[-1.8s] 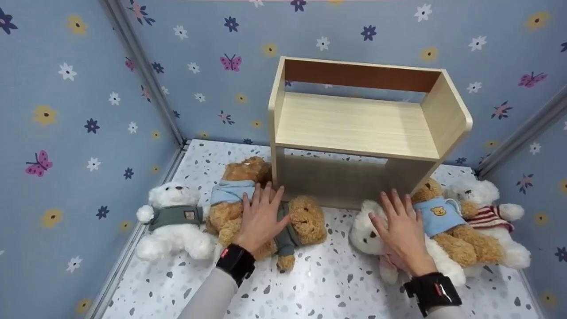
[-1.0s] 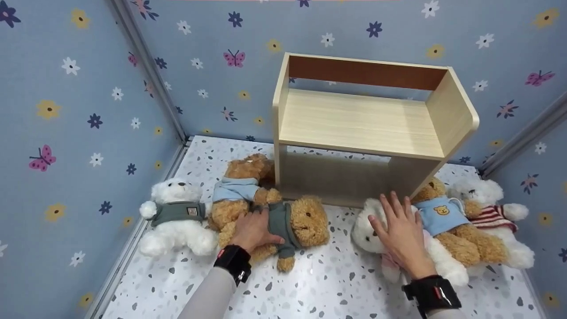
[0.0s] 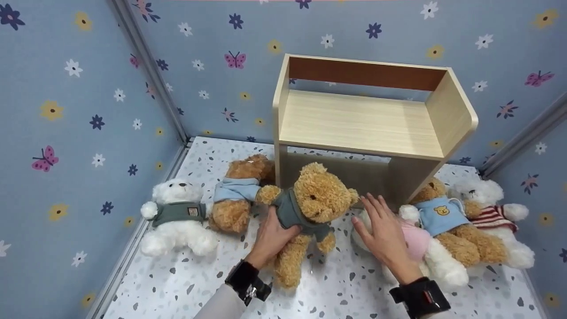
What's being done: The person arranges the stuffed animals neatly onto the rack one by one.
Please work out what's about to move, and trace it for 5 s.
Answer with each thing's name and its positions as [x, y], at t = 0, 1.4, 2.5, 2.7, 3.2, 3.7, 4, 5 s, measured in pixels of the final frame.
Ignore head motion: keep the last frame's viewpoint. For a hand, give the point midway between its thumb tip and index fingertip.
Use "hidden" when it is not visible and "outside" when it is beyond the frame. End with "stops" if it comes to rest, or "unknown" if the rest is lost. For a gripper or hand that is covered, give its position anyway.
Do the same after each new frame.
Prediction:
tan teddy bear in dark green shirt: [299, 218] [326, 188] [316, 188] [315, 189] [317, 185] [311, 174] stops
left hand: [283, 210] [307, 179] [289, 185] [290, 184] [291, 188] [296, 202] stops
right hand: [351, 204] [339, 180] [323, 191] [322, 190] [324, 189] [322, 167] [317, 164] [349, 187]

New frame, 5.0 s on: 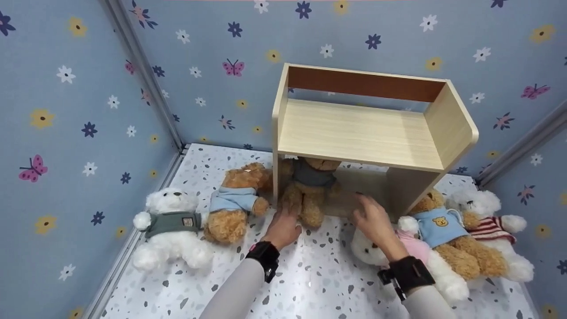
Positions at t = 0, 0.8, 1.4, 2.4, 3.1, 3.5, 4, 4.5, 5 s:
white teddy bear in pink shirt: [413, 250] [413, 250] [401, 259] [387, 250] [362, 236] [355, 233] [346, 233] [348, 230] [354, 216]
left hand: [293, 208] [290, 207] [293, 212] [294, 217] [327, 214] [330, 217] [323, 214] [327, 215] [325, 202]
right hand: [348, 198] [373, 211] [382, 230] [387, 226] [372, 217] [366, 214] [358, 214] [355, 218] [364, 205]

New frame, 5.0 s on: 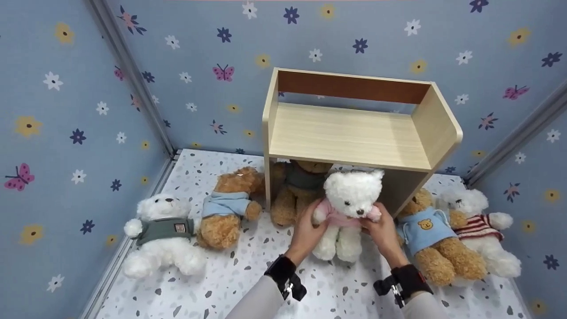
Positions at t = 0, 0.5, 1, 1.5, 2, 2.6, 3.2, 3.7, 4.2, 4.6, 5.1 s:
white teddy bear in pink shirt: [346, 217] [351, 195] [339, 190] [338, 185] [355, 185] stops
white teddy bear in dark green shirt: [166, 233] [166, 233] [166, 233] [166, 233] [166, 233] [166, 233] [166, 233] [166, 233] [161, 233] [168, 237] [147, 236]
left hand: [317, 205] [301, 210] [290, 212] [289, 212] [283, 213] [269, 217] [229, 210] [173, 204] [147, 220] [159, 229] [136, 223]
right hand: [356, 207] [361, 188] [354, 182] [347, 188] [361, 190] [370, 205] [377, 210] [381, 211] [382, 212] stops

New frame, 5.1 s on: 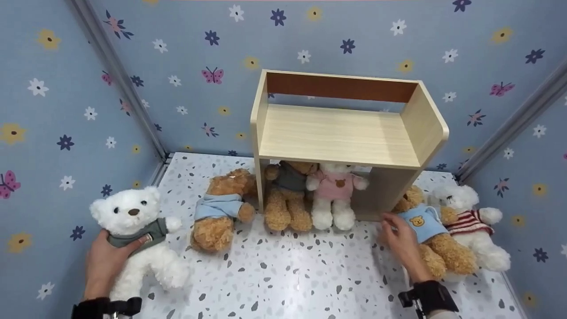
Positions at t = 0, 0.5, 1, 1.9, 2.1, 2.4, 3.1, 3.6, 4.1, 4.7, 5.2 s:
white teddy bear in dark green shirt: [138, 241] [205, 221] [266, 227] [307, 228] [311, 226] [319, 224] [333, 222] [346, 220] [365, 208] [362, 198] [361, 194]
left hand: [127, 229] [191, 206] [252, 212] [294, 214] [300, 211] [308, 206] [310, 212] [322, 210] [338, 204] [324, 222] [315, 225]
right hand: [376, 214] [370, 213] [342, 213] [318, 210] [318, 211] [323, 211] [347, 211] [349, 203] [377, 194] [377, 185] [374, 182]

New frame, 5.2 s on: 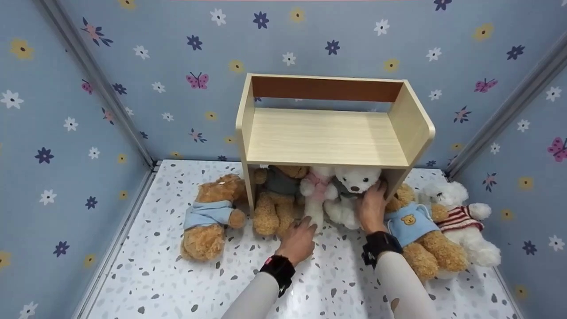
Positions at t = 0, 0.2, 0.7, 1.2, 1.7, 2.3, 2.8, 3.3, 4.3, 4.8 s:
brown teddy bear in light blue hoodie: [209, 215] [209, 215] [209, 215] [209, 215] [209, 215] [209, 215] [209, 215] [210, 214] [210, 214] [230, 211]
left hand: [307, 228] [306, 229] [307, 230] [305, 230] [304, 226] [239, 212] [215, 213] [209, 215] [195, 211] [215, 210]
right hand: [364, 182] [362, 184] [340, 202] [335, 200] [342, 203] [351, 207] [354, 209] [356, 212] [337, 212] [322, 213]

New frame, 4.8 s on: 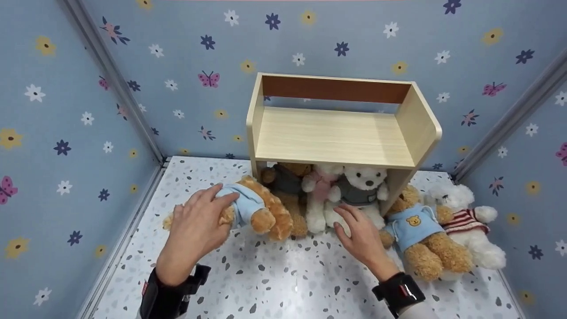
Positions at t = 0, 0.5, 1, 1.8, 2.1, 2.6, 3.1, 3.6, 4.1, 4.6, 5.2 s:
brown teddy bear in light blue hoodie: [239, 205] [276, 212] [299, 217] [326, 209] [322, 202] [324, 195] [318, 180] [313, 145] [306, 124] [301, 110] [296, 104]
left hand: [224, 204] [264, 208] [289, 213] [265, 179] [277, 190] [298, 190] [288, 178] [279, 142] [272, 134] [290, 163] [285, 152]
right hand: [328, 211] [303, 214] [304, 212] [326, 202] [325, 201] [323, 192] [320, 184] [319, 156] [314, 129] [311, 117] [298, 133]

